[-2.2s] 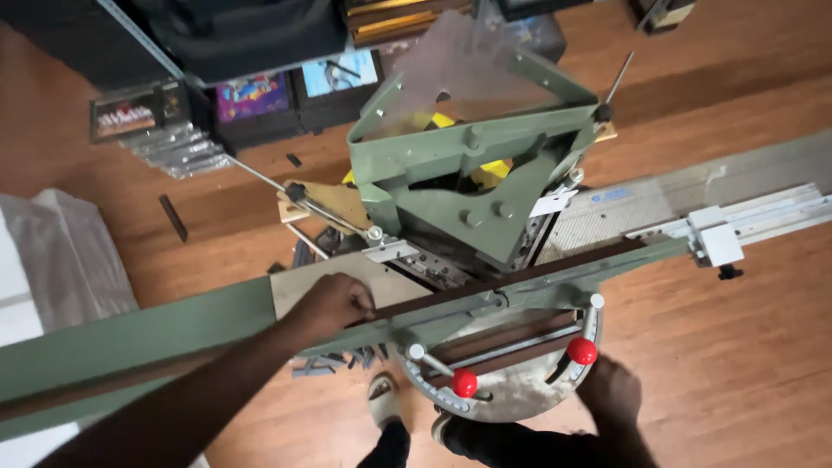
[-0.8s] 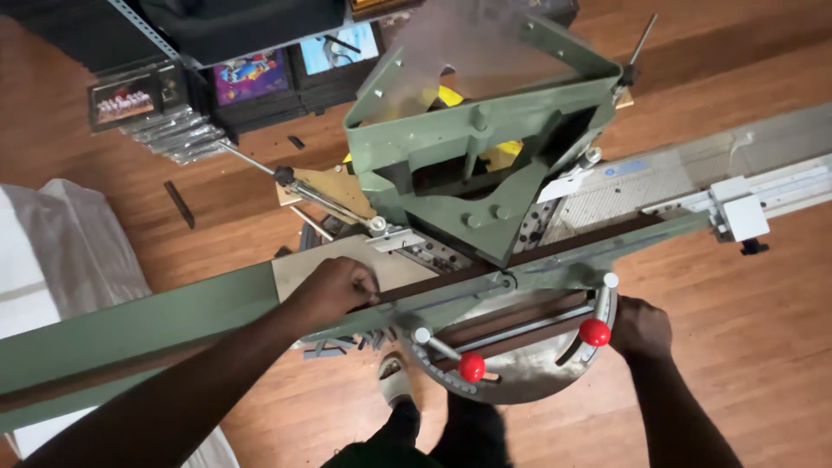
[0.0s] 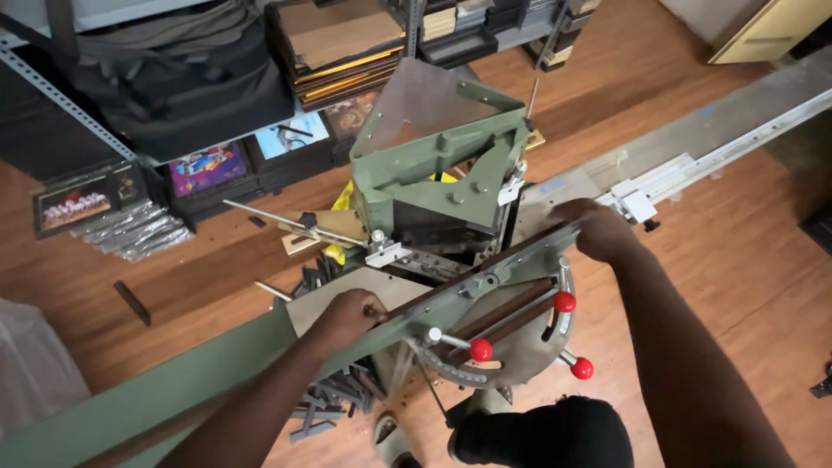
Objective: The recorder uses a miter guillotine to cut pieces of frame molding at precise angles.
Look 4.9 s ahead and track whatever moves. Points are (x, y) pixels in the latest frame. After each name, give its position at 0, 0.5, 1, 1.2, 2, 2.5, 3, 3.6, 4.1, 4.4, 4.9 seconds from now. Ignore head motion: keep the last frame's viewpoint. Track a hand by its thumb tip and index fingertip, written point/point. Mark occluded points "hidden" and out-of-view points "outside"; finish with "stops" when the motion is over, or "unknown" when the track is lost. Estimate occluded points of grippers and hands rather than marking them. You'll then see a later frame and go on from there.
long brown molding strip: (390, 315) (409, 299) (381, 321) (386, 317) (395, 315) (400, 310) (397, 313) stops
short brown mitered molding piece: (536, 242) (656, 299) (511, 330) (499, 339) (512, 332) stops
metal feed lever with red ball knob: (581, 368) (581, 368) (581, 368) (581, 368) (590, 329) (585, 343) (597, 314) (598, 307) (593, 306) (587, 339) (593, 296)
green triangular guillotine blade head: (445, 169) (445, 169) (445, 169) (445, 169) (450, 185) (447, 178) (453, 187) (457, 187) (453, 192) (449, 182) (451, 195)
left hand: (377, 319)/(381, 317) (396, 303)/(402, 296) (367, 326)/(371, 320) (373, 321)/(376, 319) (383, 320)/(383, 318) (386, 317)/(383, 317) (382, 317)/(382, 317) stops
right hand: (578, 232)/(552, 221) (611, 313)/(613, 326) (507, 332)/(495, 354) (500, 339)/(504, 378) (568, 326)/(580, 328) (561, 339)/(572, 338) (576, 315)/(583, 311) (576, 310)/(584, 306) (573, 307)/(581, 305) (567, 334)/(577, 335) (570, 303)/(578, 297)

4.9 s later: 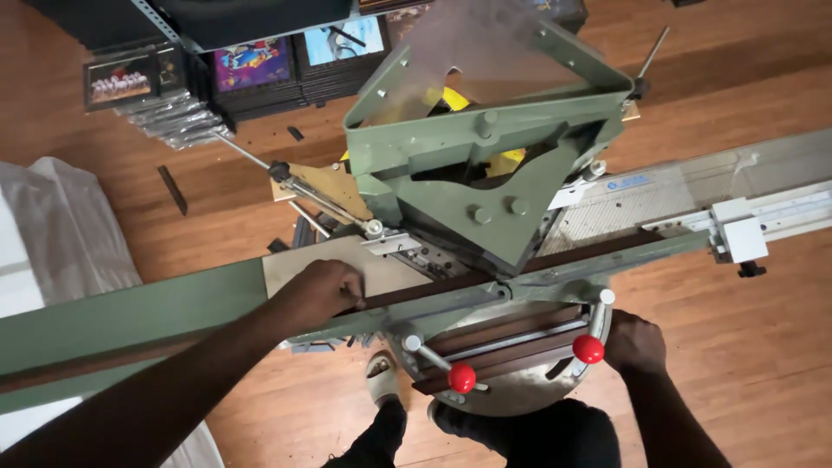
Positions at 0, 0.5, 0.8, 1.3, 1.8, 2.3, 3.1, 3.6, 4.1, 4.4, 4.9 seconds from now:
long brown molding strip: (376, 302) (374, 302) (372, 296) (361, 299) (362, 293) (350, 302) (359, 301) (362, 306) stops
short brown mitered molding piece: hidden (581, 249) (581, 249) (587, 248) outside (513, 380) (508, 385) stops
metal feed lever with red ball knob: (628, 339) (626, 342) (585, 406) (591, 424) (591, 424) (591, 424) (588, 399) (610, 378) (601, 395) (625, 375) (606, 398)
green triangular guillotine blade head: (489, 166) (485, 170) (487, 145) (491, 127) (491, 127) (491, 127) (495, 126) (490, 152) stops
left hand: (355, 302)/(357, 302) (355, 304)/(356, 304) (354, 298)/(358, 295) (339, 303)/(351, 299) (352, 294)/(352, 288) (336, 300)/(343, 294) (337, 305)/(339, 304) (349, 313)/(336, 309) stops
right hand: (599, 327)/(611, 322) (599, 328)/(608, 324) (573, 356)/(586, 355) (670, 265)/(648, 227) (749, 294)/(783, 314) (509, 380)/(490, 389) (561, 378)/(574, 377) (582, 358)/(599, 362) (572, 370)/(587, 365) (594, 354)/(608, 353) (576, 369)/(593, 369)

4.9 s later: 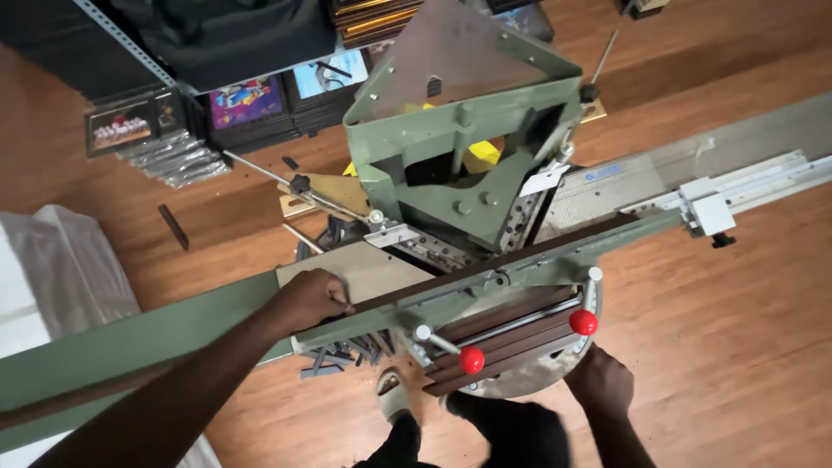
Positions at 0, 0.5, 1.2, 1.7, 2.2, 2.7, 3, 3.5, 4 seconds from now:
long brown molding strip: (363, 307) (360, 309) (357, 309) (359, 307) (350, 313) (357, 295) (356, 293) (339, 292) (382, 291)
short brown mitered molding piece: hidden hidden hidden hidden (561, 234) (561, 234) (561, 234) (734, 207) (500, 378)
metal feed lever with red ball knob: (594, 377) (615, 340) (612, 331) (597, 363) (608, 319) (591, 368) stops
green triangular guillotine blade head: (465, 157) (470, 168) (466, 170) (459, 158) (458, 179) (467, 146) (460, 135) stops
left hand: (352, 313)/(338, 310) (348, 315)/(335, 312) (345, 313)/(335, 311) (346, 313)/(332, 312) (338, 321)/(323, 316) (342, 299)/(339, 301) (343, 297)/(341, 295) (328, 291)/(340, 288) (382, 274)/(387, 267)
right hand: (566, 355)/(581, 354) (592, 327)/(604, 326) (589, 324)/(596, 319) (572, 350)/(585, 347) (586, 317)/(592, 311) (572, 341)/(581, 342) (651, 280)/(645, 252) (640, 219)/(643, 216) (500, 378)/(483, 397)

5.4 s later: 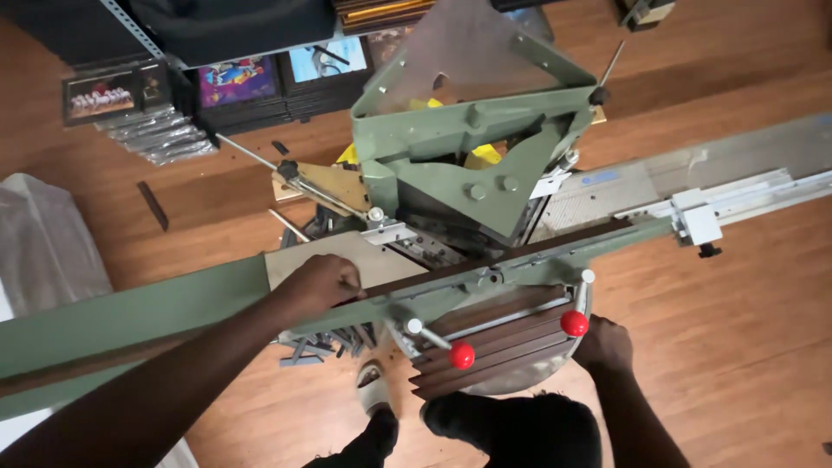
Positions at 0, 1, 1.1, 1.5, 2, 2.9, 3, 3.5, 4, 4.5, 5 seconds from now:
long brown molding strip: (373, 291) (378, 291) (379, 291) (379, 293) (378, 294) (364, 277) (362, 275) (350, 279) (383, 278) (378, 277) (374, 274)
short brown mitered molding piece: hidden hidden hidden hidden (577, 233) (577, 233) (577, 226) (803, 179) (496, 359) (494, 348) (494, 348)
metal feed lever with red ball knob: (598, 342) (610, 326) (609, 325) (593, 356) (610, 320) (591, 363) (591, 363) (591, 363) (591, 363) (591, 363) (586, 345)
green triangular guillotine blade head: (476, 152) (484, 162) (482, 165) (478, 159) (477, 170) (475, 128) stops
left hand: (361, 297)/(352, 294) (364, 291)/(360, 292) (364, 293)/(359, 293) (369, 298)/(359, 294) (366, 295)/(356, 294) (346, 280)/(352, 277) (344, 279)/(352, 276) (335, 280)/(338, 278) (371, 278)/(372, 273) (363, 279)/(365, 275) (365, 279)/(355, 274)
right hand: (571, 332)/(583, 333) (588, 323)/(594, 314) (587, 322)/(594, 315) (571, 342)/(580, 343) (579, 317)/(588, 309) (642, 283)/(640, 259) (641, 241)/(638, 209) (699, 222)/(723, 223) (496, 344)/(484, 355) (538, 356)/(532, 365) (564, 327)/(575, 330)

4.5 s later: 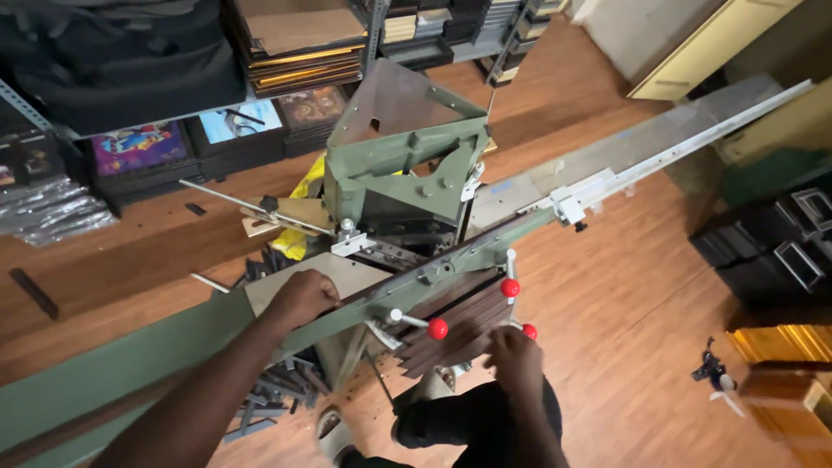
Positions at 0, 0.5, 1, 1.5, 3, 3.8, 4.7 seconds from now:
long brown molding strip: (348, 302) (345, 299) (347, 303) (348, 303) (350, 307) (336, 299) (311, 316)
short brown mitered molding piece: hidden hidden hidden hidden (486, 249) (488, 231) (486, 339)
metal feed lever with red ball knob: (528, 331) (522, 328) (529, 316) (530, 311) (532, 296) (529, 336) (529, 336)
green triangular guillotine blade head: (411, 164) (406, 170) (409, 187) (408, 180) (416, 192) (416, 159) (416, 159)
left hand: (335, 305)/(336, 302) (338, 305)/(327, 302) (335, 305)/(330, 306) (338, 305)/(330, 309) (340, 311)/(329, 311) (333, 288)/(314, 303) (298, 320)/(302, 320)
right hand: (494, 331)/(490, 341) (503, 318)/(512, 320) (510, 310)/(518, 310) (510, 307)/(517, 308) (509, 300)/(515, 297) (531, 230)/(512, 209) (477, 343)/(470, 350)

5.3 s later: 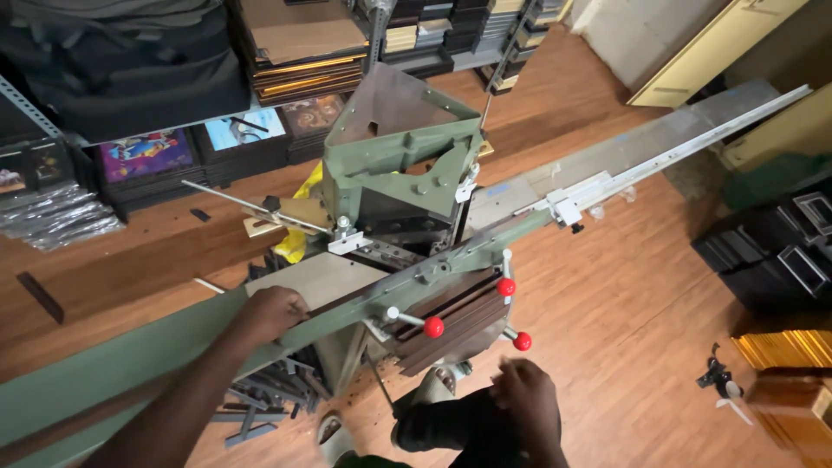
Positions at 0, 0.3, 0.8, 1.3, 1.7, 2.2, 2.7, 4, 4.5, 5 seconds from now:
long brown molding strip: (315, 312) (330, 309) (338, 291) (342, 292) (347, 291) (340, 296) (341, 293) (348, 290) (289, 317) (261, 316)
metal feed lever with red ball knob: (521, 341) (521, 341) (517, 324) (521, 316) (524, 317) (525, 307) (524, 306) (527, 287) (532, 308) (520, 311)
green triangular guillotine blade head: (404, 162) (404, 162) (409, 163) (410, 174) (411, 166) (409, 180) (411, 178) (406, 193) (409, 168) (406, 157)
left hand: (302, 317)/(303, 314) (358, 286)/(365, 284) (360, 275)/(367, 273) (366, 272)/(365, 277) (366, 278)/(369, 279) (362, 277)/(361, 279) (360, 278)/(361, 279) (364, 275)/(363, 280) (347, 284)/(348, 283) (326, 286)/(328, 285)
right hand: (502, 362)/(498, 372) (533, 346)/(535, 350) (499, 321)/(507, 323) (499, 315)/(507, 313) (501, 314)/(509, 312) (501, 307)/(508, 303) (502, 308)/(513, 307) (508, 292)/(513, 288) (512, 302)/(517, 299) (524, 221)/(504, 202)

